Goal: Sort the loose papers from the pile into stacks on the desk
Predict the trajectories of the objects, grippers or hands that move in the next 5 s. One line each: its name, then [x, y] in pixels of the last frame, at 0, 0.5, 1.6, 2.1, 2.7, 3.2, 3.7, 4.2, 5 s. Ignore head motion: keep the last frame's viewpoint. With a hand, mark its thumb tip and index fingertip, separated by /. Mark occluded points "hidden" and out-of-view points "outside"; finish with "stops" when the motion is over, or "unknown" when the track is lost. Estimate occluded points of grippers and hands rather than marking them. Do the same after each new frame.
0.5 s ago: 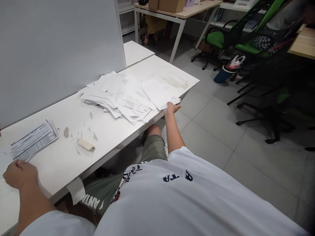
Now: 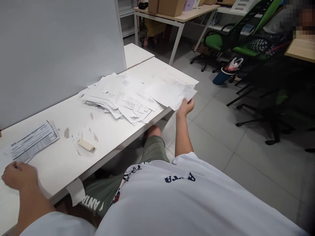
printed receipt sheets: [175, 94] [191, 101] [170, 96] [115, 145] [108, 138] [108, 156] [113, 159] [115, 150] [115, 145]
left hand: [23, 163]/[14, 164] [19, 164]/[9, 167] [49, 150]/[43, 142] [97, 158]/[95, 147] [103, 151]/[76, 154] [91, 169]/[69, 168] unknown
right hand: [186, 99]/[187, 97] [195, 105]/[196, 103] [176, 104]/[174, 96] [130, 129]/[132, 127] [128, 128]/[128, 127] [128, 136]/[128, 137] [122, 141]/[123, 140] [123, 134]/[124, 133] [124, 132]/[124, 131]

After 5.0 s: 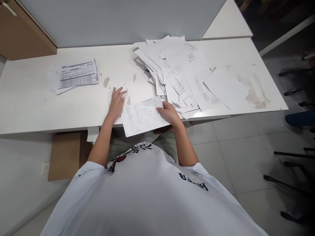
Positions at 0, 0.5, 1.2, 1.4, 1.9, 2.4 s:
printed receipt sheets: [145, 116] [146, 116] [146, 105] [142, 102] [76, 75] [66, 73]
left hand: [125, 96]/[127, 93] [125, 97]/[127, 94] [128, 102]/[126, 89] [123, 102]/[119, 89] [61, 74]/[49, 70] [80, 82]/[80, 76]
right hand: [157, 108]/[157, 107] [158, 108]/[158, 107] [163, 102]/[162, 100] [164, 100]/[162, 99] [161, 102]/[159, 102] [159, 102]/[158, 102]

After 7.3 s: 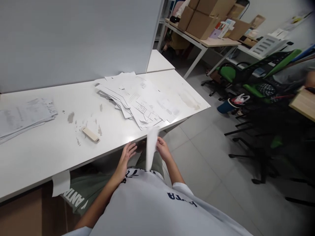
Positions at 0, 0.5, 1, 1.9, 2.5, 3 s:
blank white sheets: [152, 147] [129, 134] [125, 142] [124, 140] [123, 137] [123, 137]
left hand: [128, 150]/[133, 141] [116, 143]/[116, 141] [109, 148]/[107, 149] [94, 151]/[90, 146] [98, 130]/[101, 124] [100, 131]/[103, 125]
right hand: [154, 141]/[154, 139] [149, 129]/[148, 129] [145, 134]/[143, 136] [138, 132]/[138, 131] stops

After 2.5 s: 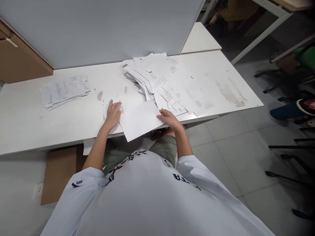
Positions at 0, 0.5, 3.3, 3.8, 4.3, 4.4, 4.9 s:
blank white sheets: [141, 120] [140, 120] [68, 83] stops
sheets with oval stamp: [198, 97] [198, 97] [198, 97] [202, 102] [202, 106] [199, 107] [168, 119]
left hand: [119, 109]/[122, 104] [121, 110]/[124, 105] [174, 115]/[173, 107] [171, 117]/[172, 106] [169, 117]/[169, 107] [169, 117]/[170, 108] [144, 103]/[141, 101]

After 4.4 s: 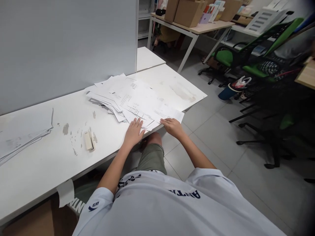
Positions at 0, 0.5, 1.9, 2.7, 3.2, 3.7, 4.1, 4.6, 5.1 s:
cream stapler: [89, 140] [89, 140] [89, 140] [89, 140] [89, 140] [89, 140] [97, 148] hidden hidden
blank white sheets: [27, 127] [27, 127] [27, 127] [27, 138] [27, 138] [19, 143] stops
sheets with oval stamp: [166, 114] [143, 133] [114, 141] [133, 157] [120, 166] [118, 159] [121, 155] [121, 153] [120, 153]
left hand: [145, 130]/[143, 121] [117, 126]/[115, 124] [97, 150]/[88, 147] [46, 138]/[45, 129] [36, 138]/[30, 132] [95, 135]/[98, 128] [101, 132]/[101, 124] [101, 131]/[102, 125] [101, 132]/[103, 127]
right hand: [164, 123]/[159, 122] [151, 146]/[145, 147] [133, 127]/[133, 121] [142, 142]/[143, 141] [132, 152]/[132, 151] [130, 147]/[128, 147] [132, 144]/[130, 143] [133, 142]/[131, 141] [131, 141]/[129, 141]

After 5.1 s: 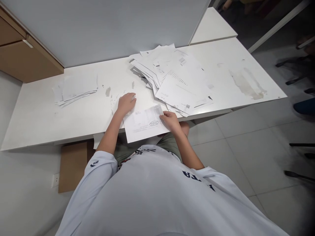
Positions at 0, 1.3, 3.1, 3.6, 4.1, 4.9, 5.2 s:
cream stapler: hidden [129, 109] [126, 103] stops
sheets with oval stamp: [145, 124] [154, 123] [72, 82] stops
sheet with QR code: [177, 93] [177, 93] [177, 93] [177, 93] [177, 93] [172, 98] [170, 97]
left hand: [134, 99]/[136, 95] [134, 92]/[135, 95] unknown
right hand: [160, 116]/[158, 116] [171, 115]/[170, 117] unknown

